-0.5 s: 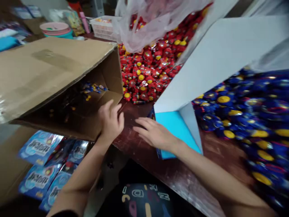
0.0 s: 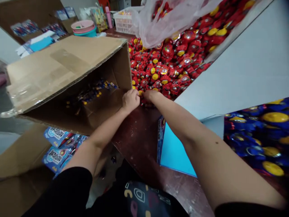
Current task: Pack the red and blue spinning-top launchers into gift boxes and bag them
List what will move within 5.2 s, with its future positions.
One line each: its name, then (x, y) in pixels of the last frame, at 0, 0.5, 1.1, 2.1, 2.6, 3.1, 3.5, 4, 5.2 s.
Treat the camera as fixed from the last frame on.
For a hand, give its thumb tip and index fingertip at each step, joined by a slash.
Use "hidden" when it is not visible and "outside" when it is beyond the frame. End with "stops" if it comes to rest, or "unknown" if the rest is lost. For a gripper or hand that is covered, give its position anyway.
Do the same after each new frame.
light blue cardboard insert: (177, 151) (177, 151) (177, 151) (177, 151) (190, 148) (187, 150) stops
red spinning-top launcher: hidden (153, 107) (179, 153) (209, 127) (184, 119) (181, 116) stops
small blue tube with yellow cap: hidden hidden (156, 147) (184, 124) hidden hidden hidden hidden hidden
right hand: (142, 103)/(142, 98) (156, 114)/(157, 105) (173, 156)/(179, 150) (207, 135)/(209, 118) (178, 123)/(179, 108) (180, 114)/(182, 110) (155, 108)/(156, 101) (144, 107)/(147, 102) (194, 144)/(204, 133)

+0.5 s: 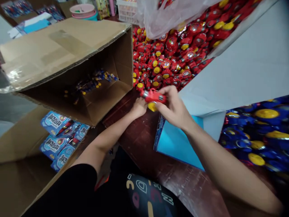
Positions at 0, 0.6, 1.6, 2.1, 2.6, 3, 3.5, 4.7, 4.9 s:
light blue cardboard insert: (180, 142) (180, 142) (180, 142) (186, 136) (182, 139) stops
red spinning-top launcher: (154, 98) (175, 142) (206, 119) (182, 111) (180, 108) stops
red spinning-top launcher: hidden hidden hidden hidden hidden hidden hidden (211, 132) (191, 131)
small blue tube with yellow cap: hidden (154, 135) (183, 114) hidden hidden hidden hidden hidden hidden
right hand: (157, 102)/(159, 94) (170, 142)/(176, 138) (203, 125)/(208, 109) (177, 114)/(179, 99) (180, 104)/(182, 101) (156, 98)/(157, 91) (144, 98)/(147, 94) (191, 132)/(202, 122) (187, 134)/(190, 124)

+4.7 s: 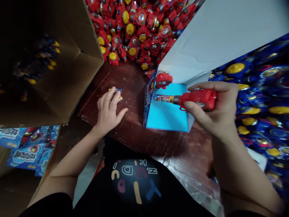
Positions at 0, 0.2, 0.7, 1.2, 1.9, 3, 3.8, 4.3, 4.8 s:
red spinning-top launcher: (197, 99) (175, 102) (166, 95) stops
red spinning-top launcher: hidden hidden hidden hidden (146, 132) (170, 108) (164, 110) stops
red spinning-top launcher: hidden hidden hidden hidden hidden hidden hidden (134, 107) (151, 132)
small blue tube with yellow cap: (164, 99) (159, 101) hidden hidden hidden hidden hidden hidden hidden
small blue tube with yellow cap: (119, 99) (120, 100) (116, 103) (114, 106) (128, 128) (154, 109) hidden hidden hidden
small blue tube with yellow cap: (115, 90) (115, 90) (115, 90) (115, 90) (115, 90) (115, 90) (115, 88) (107, 107) (123, 132)
left hand: (128, 110)/(121, 90) (119, 104)/(119, 96) (119, 105)/(118, 98) (115, 109)/(117, 104) (128, 132)/(130, 123) (160, 129)/(149, 101) (113, 89)/(116, 83) (110, 107)/(106, 104) (129, 137)/(132, 125)
right hand: (176, 104)/(186, 90) (171, 107)/(173, 95) (143, 89)/(150, 71) (122, 65)/(133, 61) (135, 121)/(141, 125) (169, 119)/(165, 102) unknown

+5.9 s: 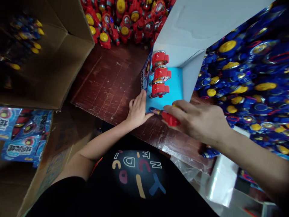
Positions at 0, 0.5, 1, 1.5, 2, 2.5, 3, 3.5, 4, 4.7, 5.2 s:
red spinning-top launcher: (171, 119) (162, 106) stops
red spinning-top launcher: hidden hidden hidden (115, 41) (175, 107) (267, 66) (192, 102) (199, 121) (191, 107) stops
red spinning-top launcher: hidden hidden hidden hidden hidden hidden hidden hidden hidden (109, 33) (175, 85)
small blue tube with yellow cap: hidden hidden hidden (58, 35) (135, 106) (209, 58) (180, 97) (185, 108) hidden hidden hidden
small blue tube with yellow cap: hidden hidden hidden hidden hidden hidden hidden hidden hidden (82, 59) (148, 92)
left hand: (154, 113)/(146, 88) (112, 76)/(103, 59) unknown

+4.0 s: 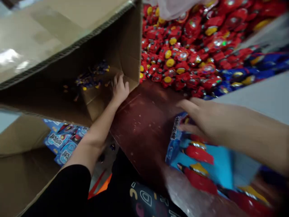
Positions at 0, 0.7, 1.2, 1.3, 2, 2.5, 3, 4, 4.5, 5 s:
red spinning-top launcher: hidden (156, 85) (225, 176) (231, 199) outside outside outside (260, 182) stops
small blue tube with yellow cap: hidden (128, 98) (186, 168) (193, 181) (212, 211) (241, 193) outside hidden hidden hidden
left hand: (127, 84)/(123, 75) (133, 99)/(132, 94) (195, 186)/(184, 175) (204, 200)/(192, 192) outside (246, 210)/(257, 185) outside outside (121, 82)/(120, 76) (143, 87)/(138, 88)
right hand: (176, 124)/(173, 111) (152, 86)/(151, 74) (245, 211)/(264, 176) outside/(259, 188) outside outside unknown

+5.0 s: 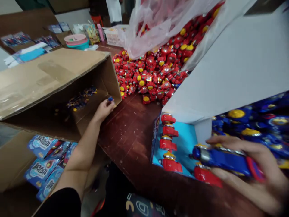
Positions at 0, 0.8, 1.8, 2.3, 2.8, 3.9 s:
blue spinning-top launcher: (226, 161) (201, 168) (181, 119) (187, 123) stops
blue spinning-top launcher: hidden hidden hidden hidden (235, 163) (248, 166)
small blue tube with yellow cap: (109, 101) (166, 161) hidden hidden hidden hidden
small blue tube with yellow cap: hidden hidden hidden hidden (116, 91) (199, 152)
left hand: (120, 102)/(118, 103) (170, 168)/(174, 157) (172, 128)/(176, 115) (105, 95)/(104, 92) (117, 94)/(119, 85) (183, 157)/(200, 142)
right hand: (199, 165)/(211, 145) (184, 178)/(190, 156) (182, 118)/(183, 114) unknown

